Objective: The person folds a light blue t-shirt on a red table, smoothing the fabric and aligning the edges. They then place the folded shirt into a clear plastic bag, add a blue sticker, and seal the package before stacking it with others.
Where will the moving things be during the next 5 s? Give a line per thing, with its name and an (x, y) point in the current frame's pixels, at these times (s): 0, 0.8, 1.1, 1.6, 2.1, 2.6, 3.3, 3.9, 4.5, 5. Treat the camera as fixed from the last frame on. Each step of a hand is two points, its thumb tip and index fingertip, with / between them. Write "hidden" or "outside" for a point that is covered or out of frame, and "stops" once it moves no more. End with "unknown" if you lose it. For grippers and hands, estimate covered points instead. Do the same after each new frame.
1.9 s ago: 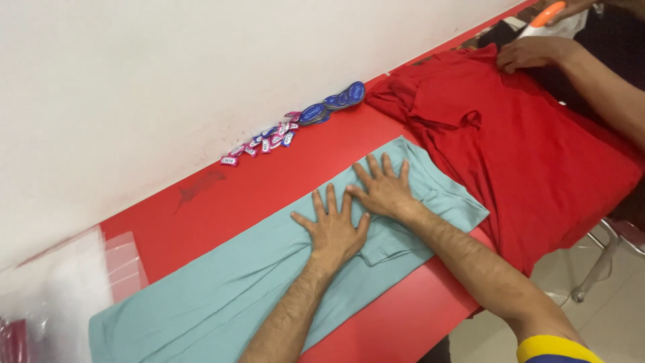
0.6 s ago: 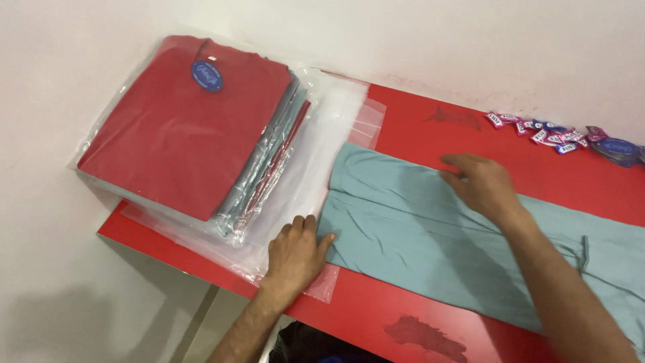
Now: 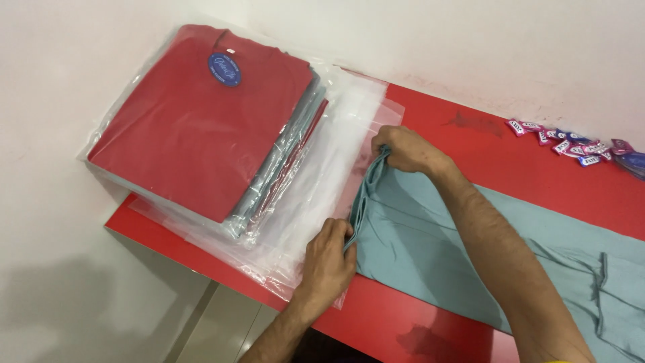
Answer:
light blue t-shirt: (524, 257) (562, 274) (564, 279) (559, 273) (552, 273) (507, 251) (558, 259) (539, 263) (535, 265) (535, 269)
left hand: (349, 246)/(351, 236) (403, 264)/(406, 260) (418, 280)/(416, 260) (416, 280)/(402, 236) (387, 267)/(376, 235) (335, 224)/(333, 219) (644, 325)/outside outside/(636, 347) (529, 236)/(509, 200) (500, 209)/(490, 181)
right hand: (399, 155)/(378, 158) (446, 173)/(422, 171) (453, 170)/(425, 162) (381, 190)/(392, 160) (399, 191)/(387, 189) (365, 152)/(369, 148) (635, 239)/(631, 204) (620, 247)/(626, 220) (575, 240)/(595, 226) (620, 220)/(635, 212)

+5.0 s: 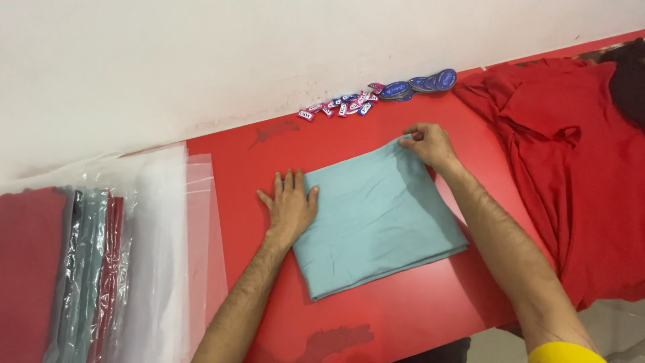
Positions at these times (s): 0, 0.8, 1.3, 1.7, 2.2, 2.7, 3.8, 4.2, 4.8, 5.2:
light blue t-shirt: (375, 215) (367, 218) (362, 217) (361, 209) (363, 210) (361, 207) (340, 216) (336, 212) stops
left hand: (317, 191)/(300, 173) (332, 208)/(312, 183) (320, 289)/(294, 253) (305, 269)/(302, 258) (304, 285)/(304, 260) (322, 271)/(314, 238) (317, 168)/(300, 150) (308, 163)/(287, 150) (337, 227)/(318, 199) (322, 273)/(307, 237)
right hand: (400, 142)/(405, 130) (386, 148)/(394, 129) (371, 167)/(376, 150) (371, 161)/(379, 145) (372, 164)/(379, 145) (281, 208)/(275, 186) (324, 163)/(328, 145) (322, 156)/(324, 140) (341, 205)/(339, 184) (381, 228)/(378, 202)

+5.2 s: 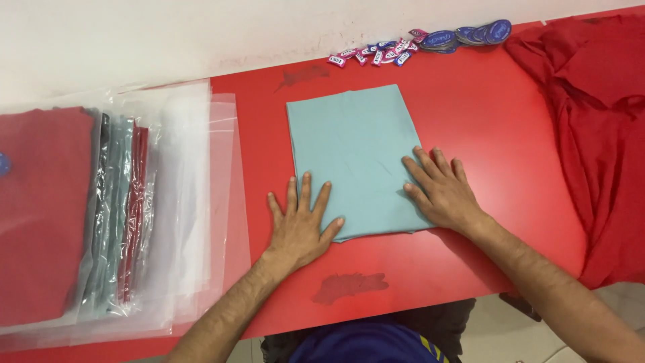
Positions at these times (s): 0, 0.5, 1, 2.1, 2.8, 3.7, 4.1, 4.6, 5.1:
light blue t-shirt: (358, 163) (359, 165) (361, 174) (380, 190) (382, 185) (380, 182) (380, 180) (379, 176) (381, 165)
left hand: (341, 221)/(327, 185) (321, 237)/(305, 227) (305, 246)/(318, 217) (299, 117)/(300, 108) (310, 112)/(308, 113) (310, 115)/(303, 107) (311, 113)/(300, 105) (314, 117)/(304, 101) (320, 106)/(321, 95)
right hand: (404, 184)/(404, 159) (422, 215)/(439, 205) (440, 237)/(431, 206) (428, 94)/(431, 91) (421, 103)/(423, 96) (421, 106)/(432, 93) (422, 114)/(438, 102) (426, 134)/(439, 114) (355, 208)/(352, 168)

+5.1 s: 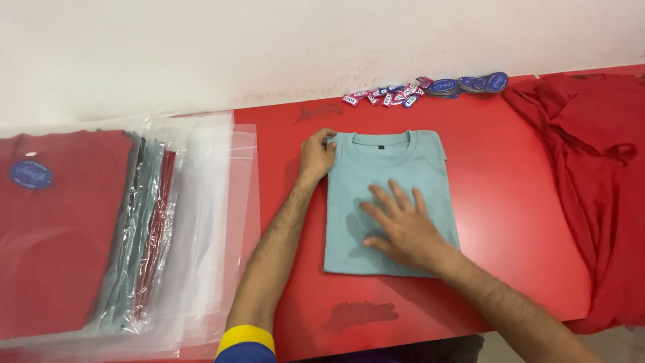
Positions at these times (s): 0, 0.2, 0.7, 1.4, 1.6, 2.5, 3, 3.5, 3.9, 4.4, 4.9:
left hand: (334, 144)/(336, 134) (336, 149)/(338, 139) (332, 148)/(334, 141) (431, 141)/(431, 135) (435, 132)/(439, 128) (427, 133)/(418, 118) (383, 158)/(361, 138) (376, 151)/(358, 128) (359, 169)/(337, 148) (359, 167)/(338, 147) (364, 166)/(344, 146)
right hand: (367, 241)/(364, 203) (350, 264)/(340, 226) (354, 265)/(344, 225) (446, 160)/(450, 152) (446, 163)/(445, 154) (427, 162)/(433, 141) (397, 170)/(420, 149) (395, 157)/(418, 141) (379, 157)/(396, 138) (397, 146)/(411, 135) (386, 153)/(402, 136)

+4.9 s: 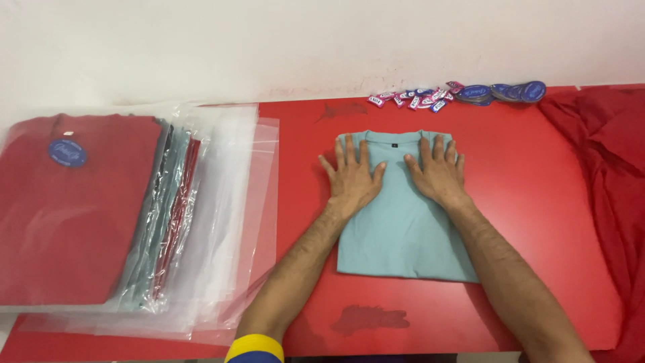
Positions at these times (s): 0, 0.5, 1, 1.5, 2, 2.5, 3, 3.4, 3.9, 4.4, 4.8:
light blue t-shirt: (401, 206) (400, 204) (404, 211) (385, 214) (390, 208) (391, 205) (405, 218) (405, 218) (405, 218) (405, 218) (414, 227)
clear plastic bag: hidden hidden hidden hidden hidden hidden (251, 230) (253, 224) (248, 237) (295, 229) (323, 218)
left hand: (383, 166)/(365, 145) (397, 222)/(376, 192) (455, 275)/(446, 241) (380, 227)/(371, 199) (379, 148)/(365, 133) (372, 193)/(354, 167) (256, 177)/(246, 153) (238, 169)/(221, 152) (233, 165)/(221, 151) (236, 164)/(224, 148) (333, 205)/(320, 181)
right hand: (408, 155)/(425, 139) (404, 235)/(417, 202) (372, 197)/(364, 188) (412, 184)/(419, 178) (391, 148)/(406, 133) (398, 189)/(409, 159) (382, 189)/(390, 172) (262, 151)/(277, 154) (277, 148)/(279, 142) (376, 149)/(374, 139) (398, 186)/(418, 164)

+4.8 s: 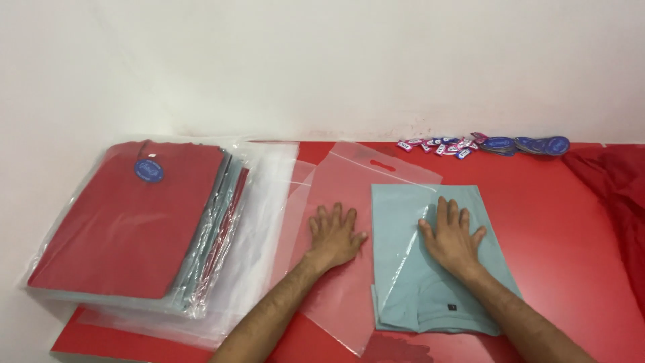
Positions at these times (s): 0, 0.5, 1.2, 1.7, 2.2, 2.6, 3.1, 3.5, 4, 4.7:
light blue t-shirt: (438, 257) (529, 286) (504, 278) (497, 281) (513, 296) (517, 299) (540, 300) (552, 316) (493, 317) (471, 309)
clear plastic bag: (353, 242) (377, 226) (383, 196) (380, 200) (380, 200) (380, 200) (381, 202) (382, 202) (382, 203) (407, 223)
left hand: (362, 231)/(350, 209) (347, 233)/(375, 229) (396, 230)/(404, 210) (434, 293)/(451, 292) (485, 268)/(490, 275) (520, 257)/(505, 254) (432, 243)/(424, 227) (422, 229)/(417, 227) (408, 237)/(406, 214) (425, 276)/(451, 260)
right hand: (424, 218)/(443, 200) (490, 249)/(488, 223) (468, 242)/(466, 218) (508, 234)/(531, 235) (509, 265)/(483, 231) (500, 291)/(508, 228) (539, 280)/(539, 264) (550, 285)/(543, 264) (477, 297)/(473, 284) (463, 271)/(454, 267)

